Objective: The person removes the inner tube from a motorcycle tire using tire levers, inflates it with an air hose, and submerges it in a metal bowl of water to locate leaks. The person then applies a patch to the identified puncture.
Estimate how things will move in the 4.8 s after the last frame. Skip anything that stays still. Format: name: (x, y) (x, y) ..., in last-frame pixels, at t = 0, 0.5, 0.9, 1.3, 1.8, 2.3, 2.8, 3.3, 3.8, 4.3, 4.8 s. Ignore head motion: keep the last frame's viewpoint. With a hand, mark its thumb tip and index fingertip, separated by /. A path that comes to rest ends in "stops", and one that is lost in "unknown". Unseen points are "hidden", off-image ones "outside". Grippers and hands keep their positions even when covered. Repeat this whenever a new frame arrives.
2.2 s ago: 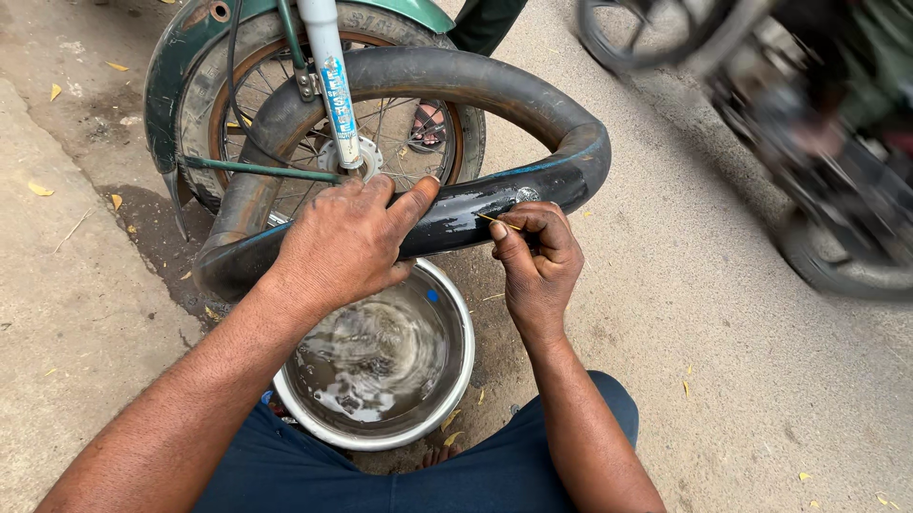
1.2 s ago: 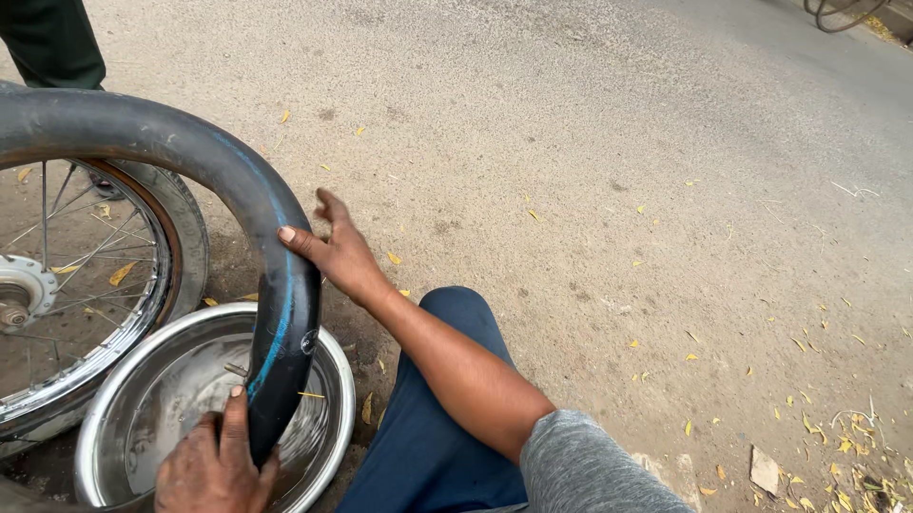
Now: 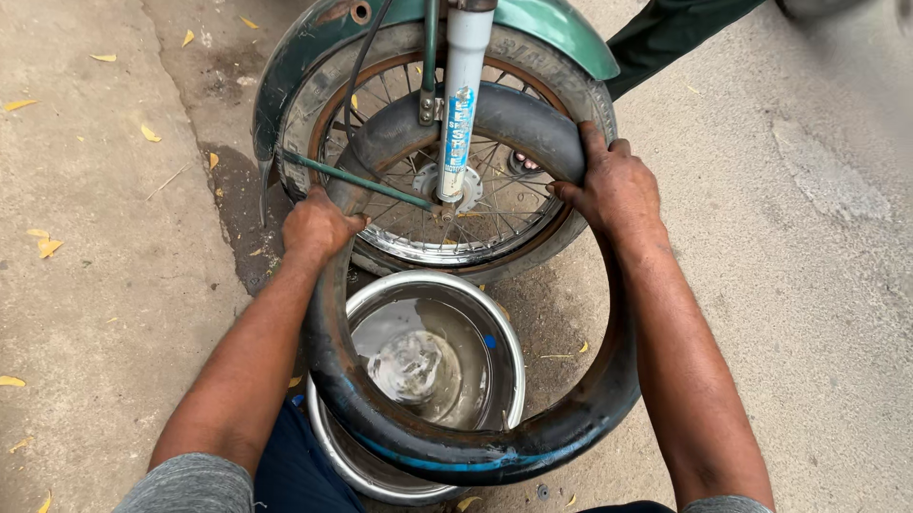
black inner tube with blue stripe: (471, 282) (440, 291) (430, 292) (395, 291) (370, 295) (361, 302) (318, 334) (346, 322) (333, 324) (337, 318) (355, 308)
left hand: (367, 221)/(317, 199) (371, 232)/(334, 218) (442, 431)/(441, 363) (421, 476)/(447, 409) (370, 483)/(397, 417) (420, 436)/(430, 402) (418, 450)/(423, 419) (413, 447)/(430, 410) (409, 438)/(440, 382) (403, 424)/(435, 377) (406, 429)/(428, 387)
right hand: (556, 195)/(591, 122) (498, 232)/(552, 182) (537, 251)/(547, 250) (487, 276)/(504, 241) (472, 358)/(466, 304) (461, 352)/(466, 308) (458, 348)/(460, 306) (456, 334)/(461, 301) (455, 330)/(458, 298) (450, 323)/(453, 294) (443, 338)/(447, 307)

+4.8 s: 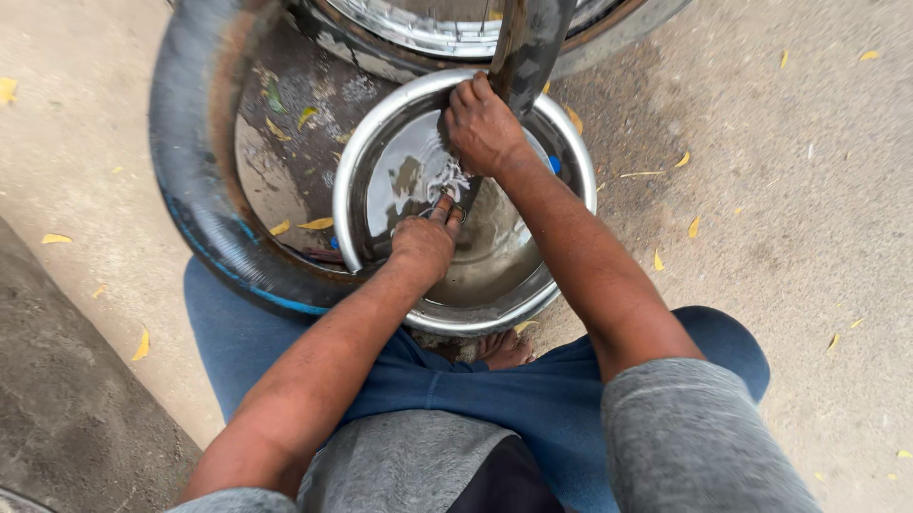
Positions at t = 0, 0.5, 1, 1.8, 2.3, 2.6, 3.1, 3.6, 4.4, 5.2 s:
black inner tube with blue stripe: (349, 121) (403, 71) (459, 113) (441, 98) (433, 102) (454, 108) (450, 96) (455, 103) (463, 117) (452, 129)
spoked motorcycle front wheel with tire: (456, 29) (456, 29) (456, 29) (456, 29) outside outside outside outside outside outside
left hand: (431, 254)/(454, 208) (485, 327)/(542, 259) (422, 164)/(353, 95) (272, 3)/outside (263, 13)/outside (266, 15)/outside (293, 62)/(237, 25) outside outside (272, 4)/outside
right hand: (466, 150)/(467, 107) (561, 192)/(570, 155) (600, 104)/(654, 31) outside outside outside outside outside outside outside

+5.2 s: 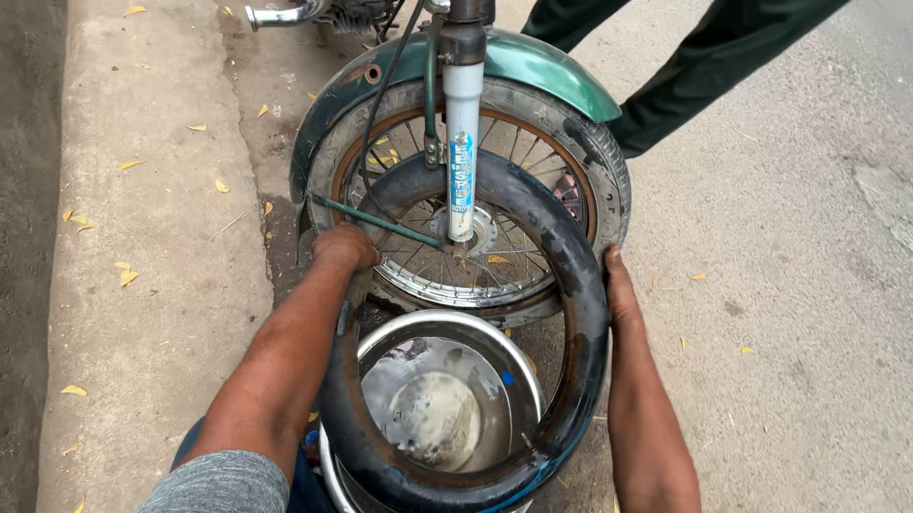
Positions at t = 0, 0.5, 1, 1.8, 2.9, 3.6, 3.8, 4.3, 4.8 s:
black inner tube with blue stripe: (464, 331) (491, 333) (537, 316) (557, 337) (555, 347) (550, 353) (538, 340) (521, 262) (497, 302)
left hand: (378, 253)/(343, 233) (399, 291)/(381, 276) (421, 321)/(396, 273) (434, 358)/(437, 325) (439, 339)/(442, 313) (437, 344)/(434, 321) (438, 345)/(434, 325) (443, 343)/(447, 300) (398, 233)/(351, 214)
right hand: (616, 236)/(608, 236) (604, 158)/(626, 159) (532, 357)/(550, 307) (489, 410)/(522, 390) (502, 395)/(526, 389) (499, 404)/(520, 404) (496, 405)/(515, 405) (486, 420)/(510, 402) (652, 213)/(648, 216)

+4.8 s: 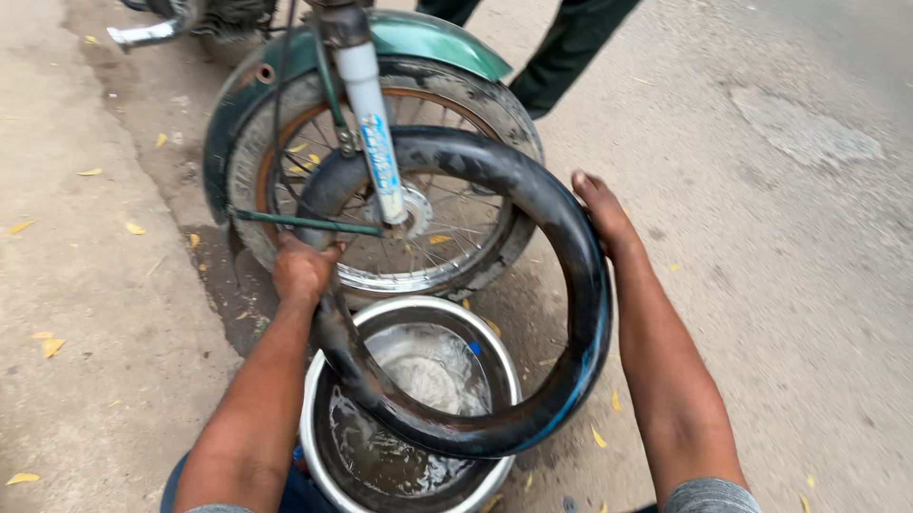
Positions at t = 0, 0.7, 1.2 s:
black inner tube with blue stripe: (456, 289) (473, 289) (457, 330)
spoked motorcycle front wheel with tire: (388, 192) (406, 183) (424, 195)
left hand: (342, 247)/(288, 239) (362, 270)/(344, 274) (355, 285)/(333, 273)
right hand: (575, 171)/(574, 175) (536, 114)/(535, 128) (535, 245)/(548, 213)

